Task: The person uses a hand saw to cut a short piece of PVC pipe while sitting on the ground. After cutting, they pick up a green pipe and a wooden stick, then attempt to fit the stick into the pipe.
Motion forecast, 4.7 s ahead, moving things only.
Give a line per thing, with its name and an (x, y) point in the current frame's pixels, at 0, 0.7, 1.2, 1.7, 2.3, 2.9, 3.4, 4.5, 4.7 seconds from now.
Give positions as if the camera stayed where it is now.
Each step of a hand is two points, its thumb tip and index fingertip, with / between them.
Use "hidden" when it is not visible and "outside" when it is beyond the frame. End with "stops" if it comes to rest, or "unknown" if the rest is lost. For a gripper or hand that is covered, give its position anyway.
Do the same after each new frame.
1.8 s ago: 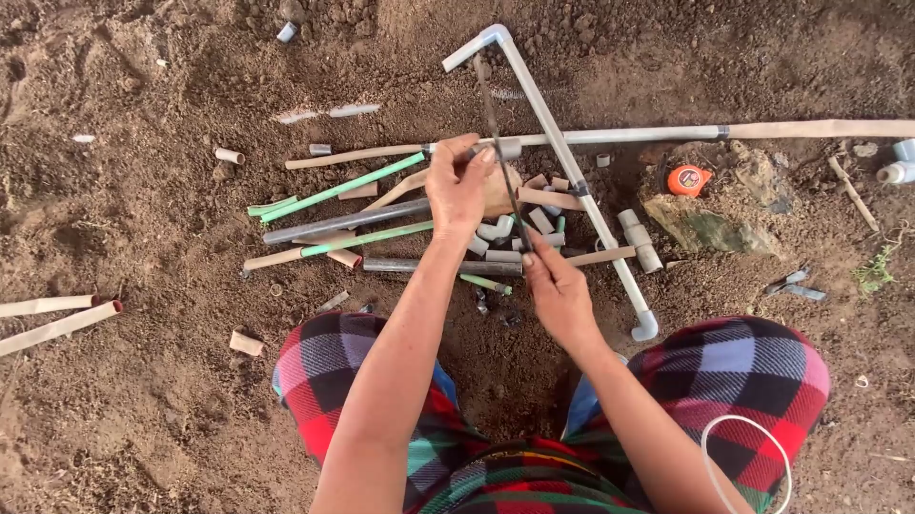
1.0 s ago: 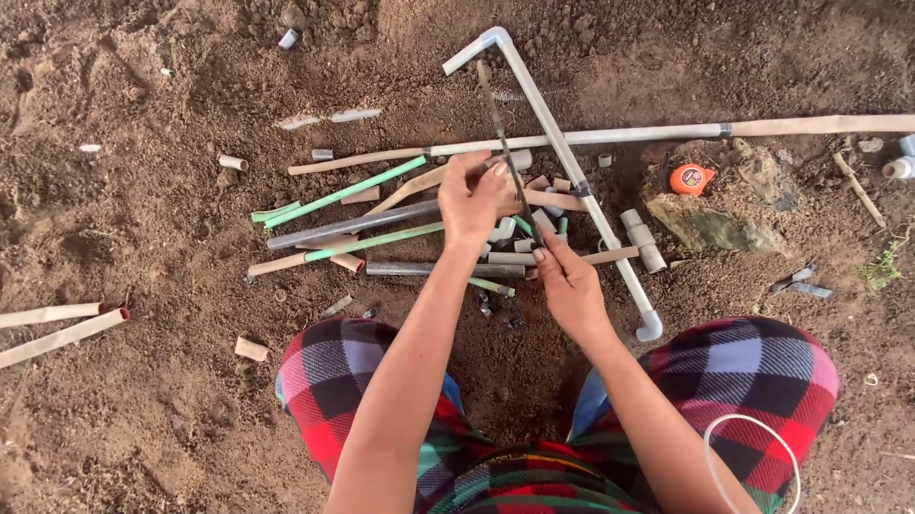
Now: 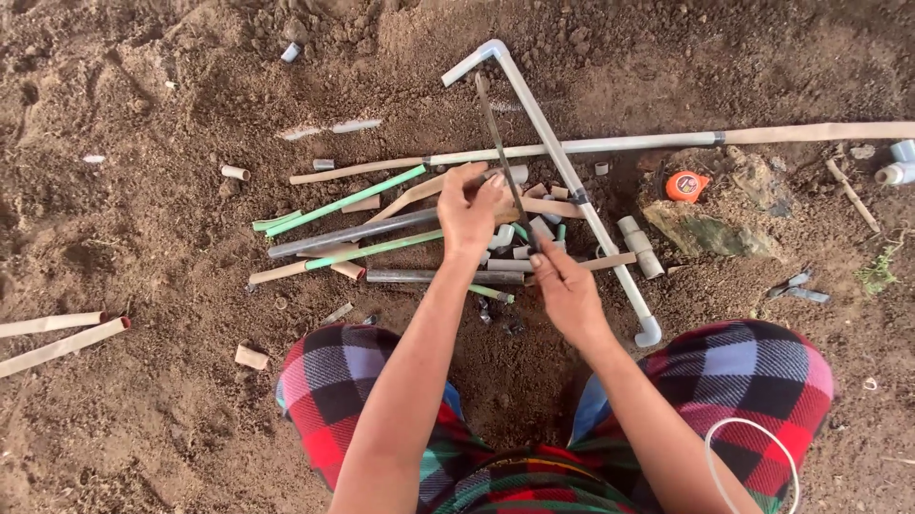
hacksaw blade: (506, 168) (467, 209) (480, 201) (501, 179) (477, 188) (467, 197) (469, 197) (487, 185) (506, 165)
short gray PVC pipe piece: (503, 176) (441, 157) (456, 174) (442, 173) (399, 133) (432, 130) (431, 128) (459, 122) (494, 142)
left hand: (494, 176)/(482, 166) (432, 160)/(421, 157) (441, 164)/(430, 162) (424, 161)/(433, 160) (370, 109)/(394, 125) (397, 116)/(414, 126) (405, 120)/(413, 128) (449, 121)/(439, 114) (487, 143)/(476, 131)
right hand: (540, 256)/(531, 234) (507, 296)/(504, 267) (524, 286)/(522, 263) (536, 276)/(533, 253) (522, 296)/(518, 267) (515, 300)/(510, 273) (526, 293)/(514, 271) (531, 286)/(521, 264) (541, 275)/(531, 256)

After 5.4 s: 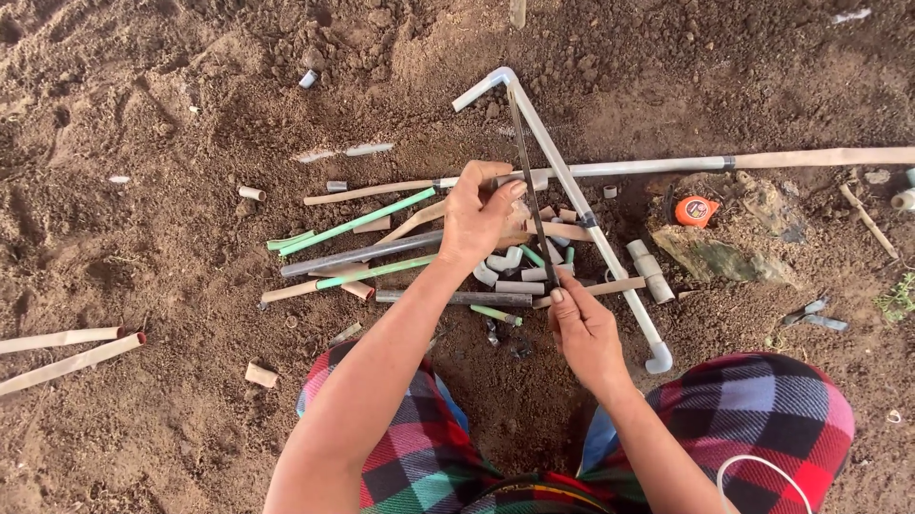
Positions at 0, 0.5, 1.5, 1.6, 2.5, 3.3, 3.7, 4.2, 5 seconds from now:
hacksaw blade: (532, 193) (534, 194) (528, 198) (513, 209) (527, 198) (526, 197) (519, 196) (520, 199) (524, 202)
short gray PVC pipe piece: (522, 181) (525, 188) (518, 190) (495, 175) (517, 190) stops
left hand: (522, 183)/(508, 168) (530, 188)/(515, 176) (517, 191)/(503, 179) (495, 170)/(483, 161) (517, 190)/(504, 177) (519, 189)/(504, 176) (509, 184)/(494, 171) (510, 188)/(496, 175) (512, 193)/(498, 177)
right hand: (559, 293)/(552, 276) (559, 287)/(553, 272) (551, 290)/(542, 278) (543, 304)/(532, 287) (550, 291)/(540, 276) (551, 294)/(545, 278) (547, 295)/(543, 279) (543, 297)/(538, 282) (540, 299)/(537, 280)

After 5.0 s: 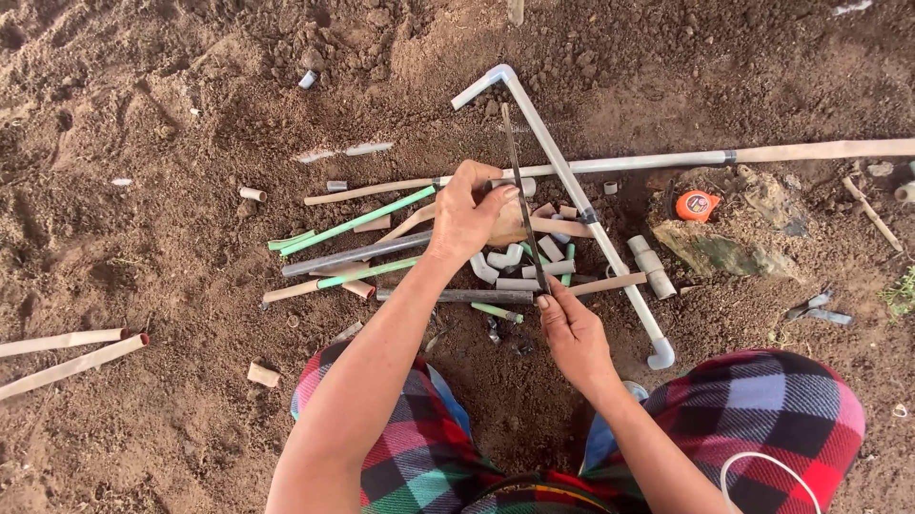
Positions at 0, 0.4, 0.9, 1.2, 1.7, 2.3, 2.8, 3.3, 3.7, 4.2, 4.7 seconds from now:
hacksaw blade: (525, 201) (510, 206) (514, 203) (511, 203) (510, 202) (512, 206) (527, 192) (520, 192) (504, 203) (515, 195) (533, 200)
short gray PVC pipe piece: (512, 186) (490, 173) (501, 183) (496, 176) (493, 173) (495, 173) (518, 192) (488, 165) (490, 165) (509, 182) (509, 181)
left hand: (513, 192)/(499, 175) (490, 171)/(476, 158) (500, 184)/(487, 171) (498, 177)/(483, 163) (495, 176)/(479, 163) (493, 174)/(477, 163) (525, 197)/(510, 180) (481, 167)/(473, 156) (482, 167)/(470, 156) (506, 181)/(492, 170) (538, 238)/(526, 217)
right hand: (542, 299)/(539, 280) (538, 303)/(537, 283) (539, 302)/(538, 282) (540, 301)/(536, 282) (540, 302)/(542, 280) (539, 305)/(539, 284) (546, 293)/(545, 278) (560, 293)/(550, 271) (546, 300)/(539, 276) (544, 299)/(541, 274) (538, 298)/(536, 289)

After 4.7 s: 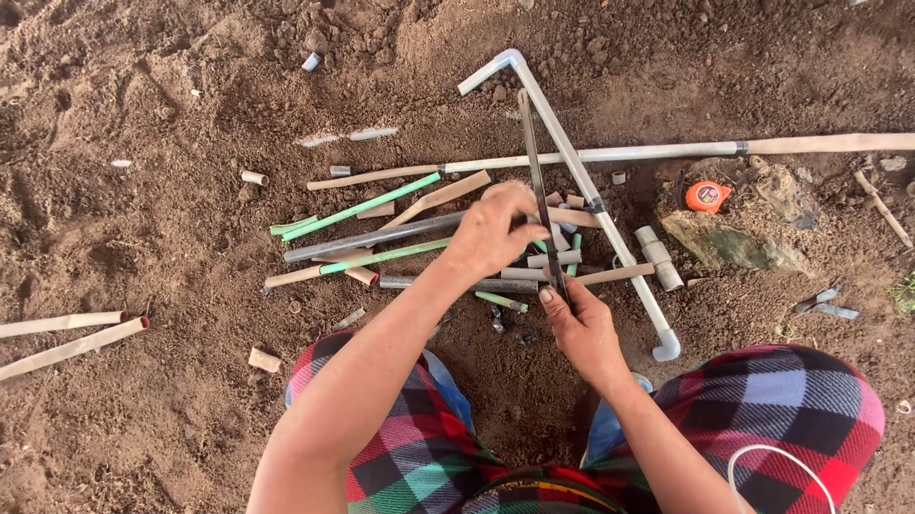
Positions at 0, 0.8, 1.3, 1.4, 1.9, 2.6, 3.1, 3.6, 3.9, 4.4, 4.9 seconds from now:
hacksaw blade: (540, 193) (526, 189) (531, 187) (525, 189) (530, 190) (542, 191) (542, 179) (542, 176) (527, 180) (520, 193) (521, 192)
short gray PVC pipe piece: (516, 173) (516, 171) (528, 187) (517, 175) (524, 187) (535, 199) (534, 188) (526, 184) (496, 166) (498, 161) (504, 157)
left hand: (545, 231)/(533, 210) (512, 177)/(497, 163) (538, 190)/(518, 177) (516, 175)/(498, 165) (530, 192)/(513, 179) (537, 207)/(529, 185) (529, 192)/(522, 176) (521, 188)/(512, 175) (490, 166)/(484, 154) stops
right hand: (543, 292)/(542, 283) (552, 295)/(547, 277) (556, 291)/(552, 274) (552, 295)/(549, 277) (551, 297)/(547, 276) (558, 293)/(541, 307) (560, 285)/(557, 268) (572, 283)/(560, 264) (565, 288)/(553, 270) (559, 294)/(546, 278) (557, 296)/(547, 282)

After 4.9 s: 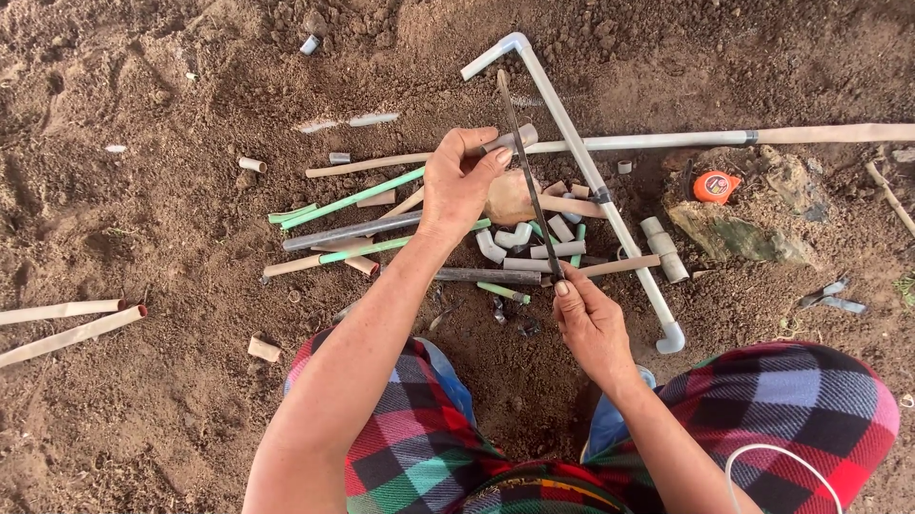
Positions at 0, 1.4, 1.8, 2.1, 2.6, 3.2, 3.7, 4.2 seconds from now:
hacksaw blade: (529, 177) (544, 179) (549, 168) (553, 166) (554, 159) (545, 169) (549, 168) (557, 155)
short gray PVC pipe piece: (512, 140) (528, 160) (538, 170) (540, 173) (542, 163) (524, 151) (537, 163) (529, 144)
left hand: (504, 149)/(489, 130) (530, 162)/(517, 142) (535, 164)/(521, 145) (538, 177)/(530, 157) (546, 172)/(532, 152) (528, 152)/(522, 137) (536, 170)/(526, 149) (529, 153)/(522, 139)
right hand: (564, 284)/(554, 269) (566, 279)/(549, 314) (568, 275)/(552, 305) (570, 273)/(553, 303) (570, 275)/(552, 301) (565, 279)/(549, 310) (560, 281)/(547, 296) (562, 278)/(550, 271)

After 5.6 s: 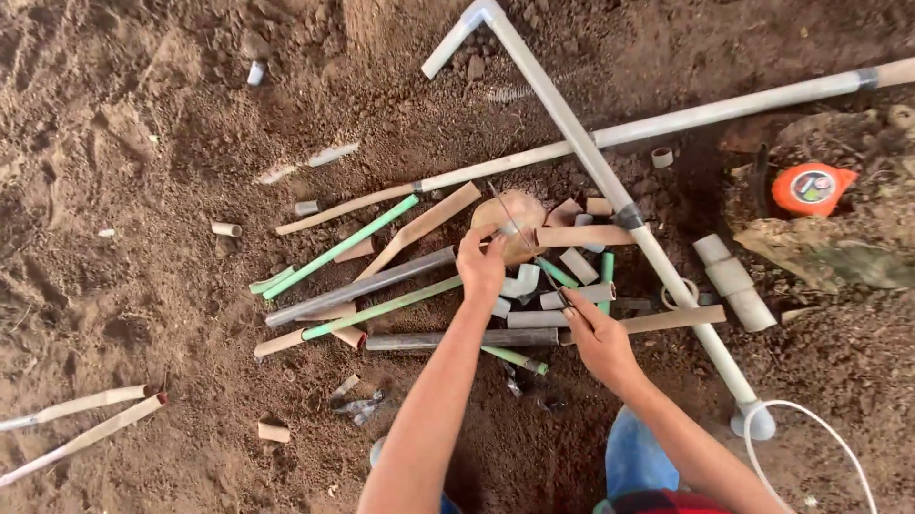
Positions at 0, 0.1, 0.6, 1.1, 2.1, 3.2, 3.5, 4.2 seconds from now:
hacksaw blade: (530, 246) (529, 247) (505, 246) (477, 214) (498, 255) (470, 191) (493, 239) (495, 238)
short gray PVC pipe piece: (502, 233) (503, 224) (487, 214) (477, 223) stops
left hand: (503, 236)/(492, 228) (498, 229)/(486, 223) (480, 222)/(472, 218) (472, 227)/(462, 226) (472, 234)/(464, 228) stops
right hand: (572, 313)/(566, 291) (570, 310)/(564, 292) (542, 303)/(536, 288) (510, 269)/(506, 254) (528, 310)/(522, 293) (505, 250)/(499, 234) (522, 294)/(519, 276) (528, 293)/(523, 275)

